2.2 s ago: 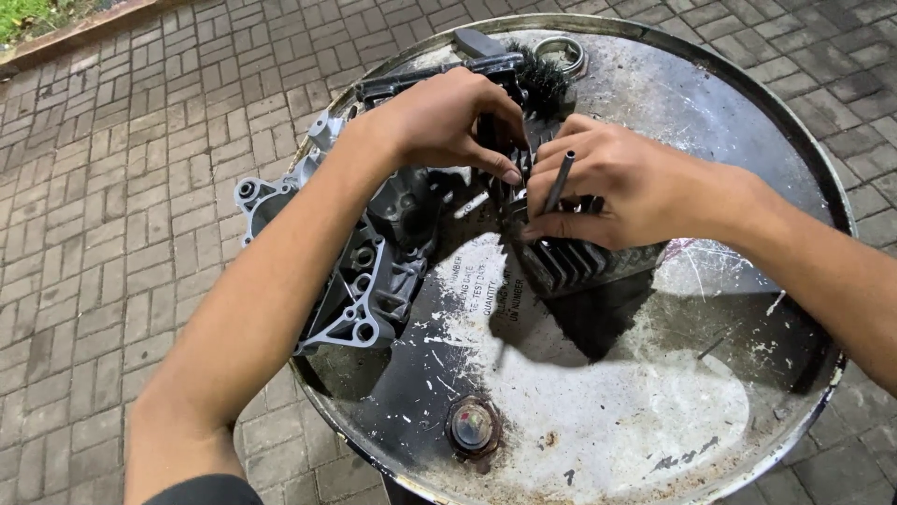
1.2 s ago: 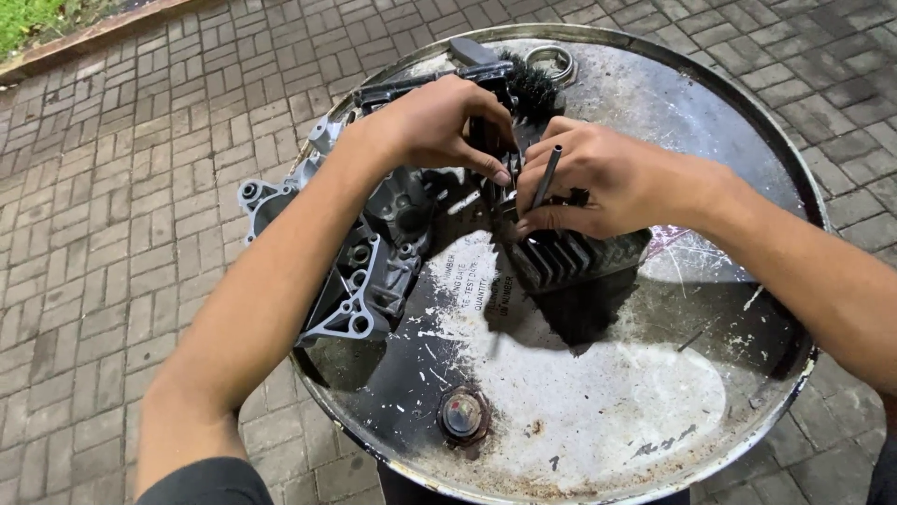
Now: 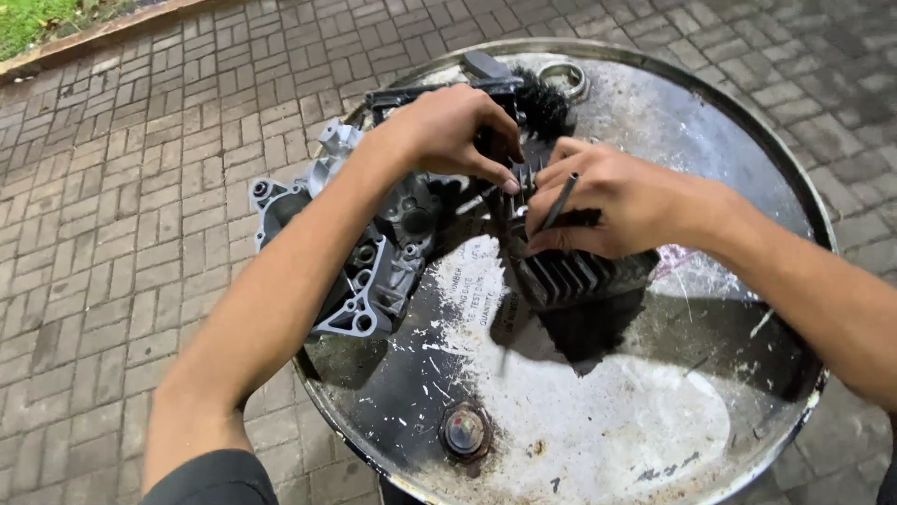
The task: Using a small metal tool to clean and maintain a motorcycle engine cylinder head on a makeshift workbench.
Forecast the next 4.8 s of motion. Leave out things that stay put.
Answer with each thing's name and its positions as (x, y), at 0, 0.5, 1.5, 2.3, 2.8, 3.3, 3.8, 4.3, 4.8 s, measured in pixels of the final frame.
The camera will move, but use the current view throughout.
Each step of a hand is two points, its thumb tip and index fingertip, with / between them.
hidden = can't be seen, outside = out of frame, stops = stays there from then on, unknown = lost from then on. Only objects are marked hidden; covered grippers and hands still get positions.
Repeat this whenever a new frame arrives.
left hand: (515, 193)/(520, 158) (521, 196)/(524, 159) (520, 178)/(521, 161) (519, 171)/(524, 161) (518, 165)/(522, 155) (520, 166)/(524, 158) (523, 165)/(525, 166) (525, 176)/(521, 162) (531, 176)/(527, 158)
right hand: (535, 257)/(527, 248) (531, 254)/(529, 247) (526, 243)/(535, 239) (526, 243)/(532, 238) (527, 234)/(534, 232) (533, 241)/(544, 238) (530, 238)/(536, 231) (537, 242)/(539, 234) (539, 250)/(547, 246)

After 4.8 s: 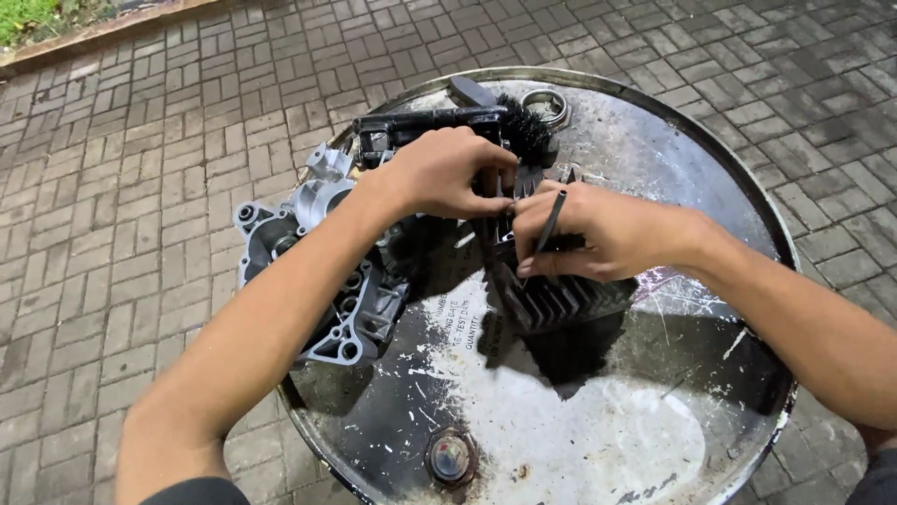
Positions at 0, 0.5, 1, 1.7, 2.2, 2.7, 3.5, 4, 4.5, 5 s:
thin dark metal scraping tool: (548, 227) (546, 237) (552, 223) (566, 228) (560, 221) (566, 215) (550, 252) (542, 251) (572, 223) (558, 218)
left hand: (513, 203)/(509, 185) (511, 200)/(488, 190) (511, 201)/(496, 194) (509, 202)/(490, 196) (512, 202)/(488, 197) (511, 204)/(494, 197) (512, 202)/(494, 201) (510, 202)/(488, 200) (512, 207)/(496, 201) (514, 210)/(495, 206)
right hand: (522, 279)/(529, 275) (512, 275)/(516, 268) (519, 271)/(521, 260) (530, 277)/(528, 275) (522, 264)/(526, 258) (534, 265)/(534, 259) (530, 299)/(528, 292) (520, 288)/(526, 278) (528, 268)/(547, 249) (535, 249)/(542, 251)

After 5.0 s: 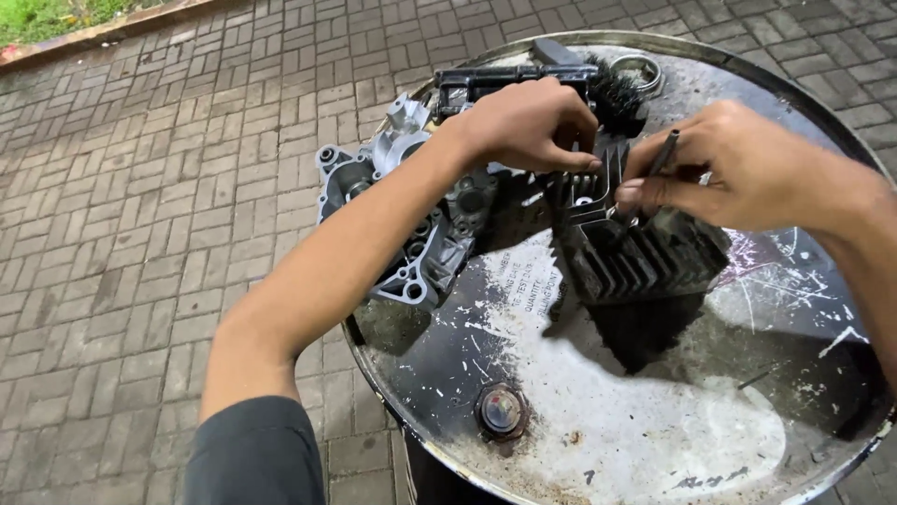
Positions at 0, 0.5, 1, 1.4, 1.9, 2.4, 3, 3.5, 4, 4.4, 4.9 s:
thin dark metal scraping tool: (652, 171) (643, 184) (655, 179) (655, 179) (658, 172) (653, 179) (671, 168) (681, 171) (667, 175) (667, 180) (631, 178)
left hand: (597, 167)/(577, 163) (600, 165)/(584, 160) (595, 162)/(584, 158) (600, 160)/(592, 154) (599, 162)/(590, 155) (597, 160)/(591, 156) (599, 158)/(593, 154) (600, 160)/(595, 151) (599, 162)/(594, 155) (597, 162)/(596, 153) (591, 158)/(589, 158)
right hand: (622, 202)/(626, 208) (623, 213)/(610, 215) (621, 219)/(621, 221) (629, 218)/(614, 213) (624, 214)/(627, 217) (627, 222)/(617, 217) (634, 214)/(633, 209) (639, 217)/(656, 224) (636, 218)/(627, 214) (630, 222)/(632, 230) (600, 220)/(604, 213)

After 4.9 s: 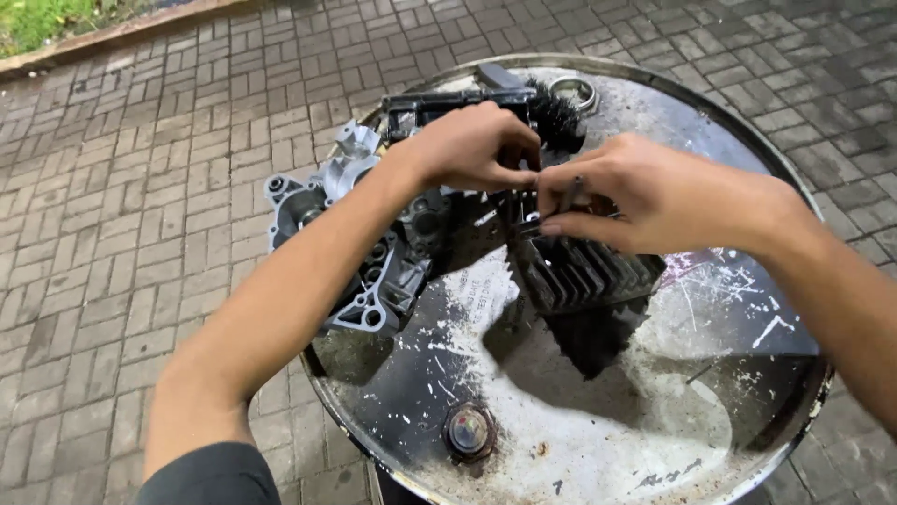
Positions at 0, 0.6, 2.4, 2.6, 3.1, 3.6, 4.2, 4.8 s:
thin dark metal scraping tool: (568, 198) (578, 197) (646, 68) (660, 64) (659, 59) (653, 65) (647, 71) (639, 126)
black finned cylinder head: (576, 238) (580, 239) (566, 228) (563, 224) (565, 226) (565, 239) (562, 248) (552, 220)
left hand: (534, 179)/(533, 178) (536, 184)/(525, 178) (559, 201)/(560, 199) (554, 191)/(555, 190) (564, 197)/(552, 190) (564, 240)/(545, 231) (570, 254)/(580, 173) (568, 231)/(487, 179)
right hand: (543, 239)/(547, 232) (552, 237)/(550, 240) (645, 72)/(658, 46) (659, 62)/(669, 68) (667, 61)/(674, 104) (662, 68)/(664, 116) (652, 83)/(650, 116) (641, 123)/(644, 143)

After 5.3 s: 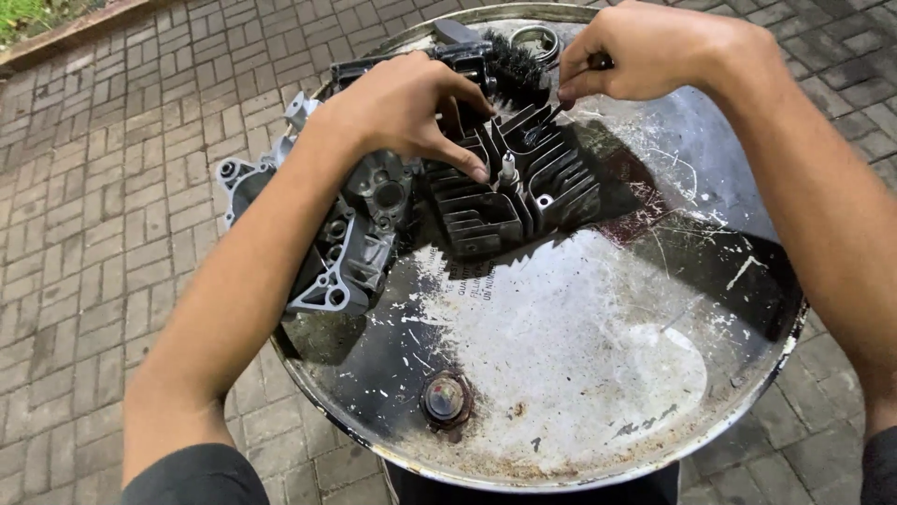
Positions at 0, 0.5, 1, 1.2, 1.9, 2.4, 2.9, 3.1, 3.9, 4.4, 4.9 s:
thin dark metal scraping tool: (561, 108) (547, 109) (542, 116) (540, 116) (536, 116) (532, 116) (535, 116) (536, 116) (540, 112) (543, 111) (556, 110)
left hand: (485, 184)/(489, 116) (497, 191)/(482, 127) (503, 187)/(471, 139) (501, 187)/(478, 135) (502, 187)/(477, 135) (502, 187)/(466, 139) stops
right hand: (564, 106)/(560, 103) (558, 102)/(565, 105) (552, 109)/(564, 105) (550, 116)/(561, 111) (542, 121)/(562, 114) (540, 120)/(557, 112) (542, 120)/(556, 114) (545, 118)/(563, 113) (545, 111)/(560, 109) (557, 110)/(558, 114) (561, 99)/(577, 99)

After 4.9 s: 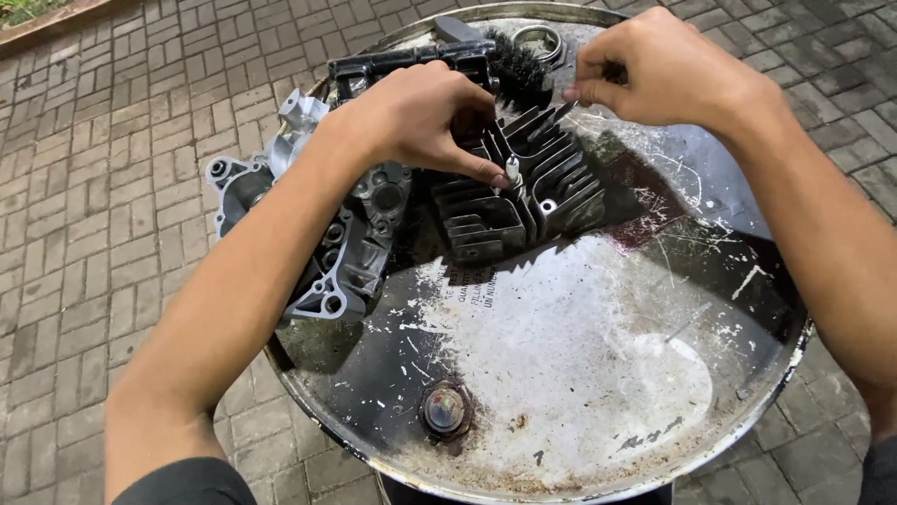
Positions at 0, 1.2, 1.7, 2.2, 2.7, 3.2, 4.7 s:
left hand: (508, 189)/(467, 143) (509, 190)/(467, 144) (508, 190)/(475, 139) (508, 189)/(482, 134) (506, 188)/(477, 137) (508, 189)/(482, 134) (507, 189)/(482, 131)

